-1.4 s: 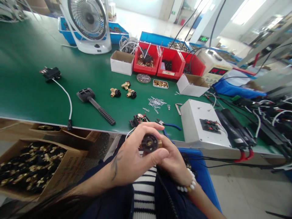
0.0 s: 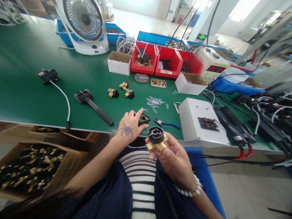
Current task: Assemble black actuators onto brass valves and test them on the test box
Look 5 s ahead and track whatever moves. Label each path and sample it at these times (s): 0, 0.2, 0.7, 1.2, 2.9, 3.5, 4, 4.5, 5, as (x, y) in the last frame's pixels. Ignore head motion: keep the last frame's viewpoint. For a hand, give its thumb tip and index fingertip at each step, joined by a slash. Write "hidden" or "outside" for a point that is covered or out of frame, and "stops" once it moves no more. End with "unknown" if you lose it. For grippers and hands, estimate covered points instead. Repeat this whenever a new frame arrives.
brass valve with black collar: (156, 141) (153, 142) (155, 148) (153, 142) (153, 138) (137, 126) (144, 131) (153, 143) (151, 143)
black actuator with white cable: (143, 119) (140, 112) (151, 120) (150, 121) (147, 121) (132, 117) (139, 118) (148, 126) (146, 127)
small metal retaining clip: (144, 109) (144, 109) (144, 109) (144, 109) (144, 109) (145, 111) (147, 116) (151, 130) (147, 132)
left hand: (147, 123)/(142, 110) (136, 110)/(140, 105) (139, 126)/(151, 108) (153, 155)/(152, 110) (156, 144)/(144, 117) (139, 130)/(129, 112) (146, 136)/(136, 113) (154, 147)/(148, 117) (153, 147)/(147, 119)
right hand: (163, 147)/(155, 133) (161, 146)/(151, 133) (166, 145)/(151, 135) (161, 143)/(155, 130) (170, 107)/(155, 108) (145, 112)/(143, 112) (152, 114)/(147, 115) (158, 128)/(153, 131) (154, 127)/(149, 135)

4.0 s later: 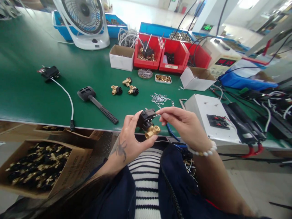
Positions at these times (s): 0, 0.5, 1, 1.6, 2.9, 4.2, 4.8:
brass valve with black collar: (152, 130) (163, 144) (160, 144) (154, 129) stops
black actuator with white cable: (147, 117) (158, 126) (155, 127) (151, 118) stops
blue-handled pliers: (170, 130) hidden hidden (169, 125) (236, 107) (169, 125) (239, 106)
small metal retaining clip: (155, 114) (161, 131) (157, 132) hidden hidden hidden hidden
left hand: (154, 135)/(143, 111) (164, 147)/(157, 116) (163, 147)/(156, 118) (157, 133)/(150, 112) stops
right hand: (162, 113)/(156, 114) (170, 128)/(165, 131) (165, 127)/(160, 135) (169, 139)/(173, 122) (194, 113)/(198, 106) (175, 128)/(173, 124) (194, 112)/(197, 111)

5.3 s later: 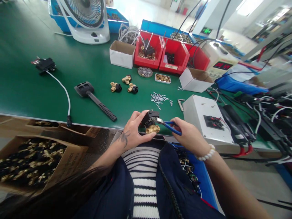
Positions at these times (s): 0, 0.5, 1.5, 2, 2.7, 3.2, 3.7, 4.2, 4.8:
brass valve with black collar: (152, 128) (154, 128) (152, 129) (154, 130) (155, 132) (156, 122) (155, 123) stops
blue-handled pliers: (168, 124) (203, 113) (166, 125) hidden hidden (168, 122) stops
black mallet: (93, 98) (93, 98) (93, 98) (93, 98) (93, 98) (92, 95) (117, 91) (190, 120) (211, 116)
left hand: (154, 133)/(150, 110) (155, 133)/(151, 111) (155, 133)/(150, 111) (155, 134)/(152, 113) (156, 135)/(156, 114) (149, 123)/(148, 109) (155, 125)/(151, 112) (156, 127)/(149, 108) (156, 128)/(150, 108)
right hand: (175, 126)/(175, 124) (185, 115)/(186, 113) (172, 127)/(170, 125) (160, 121)/(160, 120) (158, 125)/(152, 127) (99, 110)/(101, 102) (139, 116)/(136, 111) (198, 136)/(193, 148) (214, 132)/(205, 147)

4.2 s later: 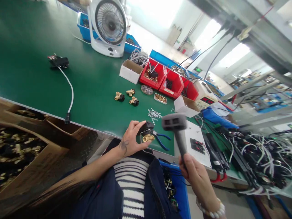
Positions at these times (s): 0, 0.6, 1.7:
black mallet: (180, 140) (195, 140) (179, 142)
right hand: (184, 155)/(179, 166) (196, 153)/(188, 166) (186, 156)/(185, 171)

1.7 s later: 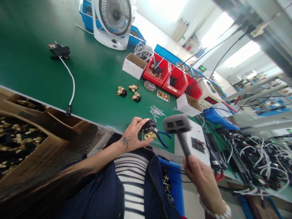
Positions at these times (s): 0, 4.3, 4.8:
brass valve with black collar: (150, 135) hidden (147, 130)
black actuator with white cable: (149, 126) hidden (144, 119)
black actuator with white cable: (60, 52) hidden (124, 78)

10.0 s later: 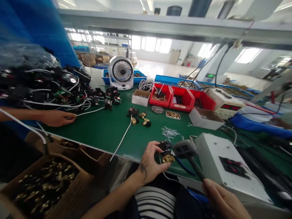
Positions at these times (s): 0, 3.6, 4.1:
black mallet: (194, 163) (180, 156) hidden
right hand: (201, 180)/(205, 197) (185, 190)/(185, 184) unknown

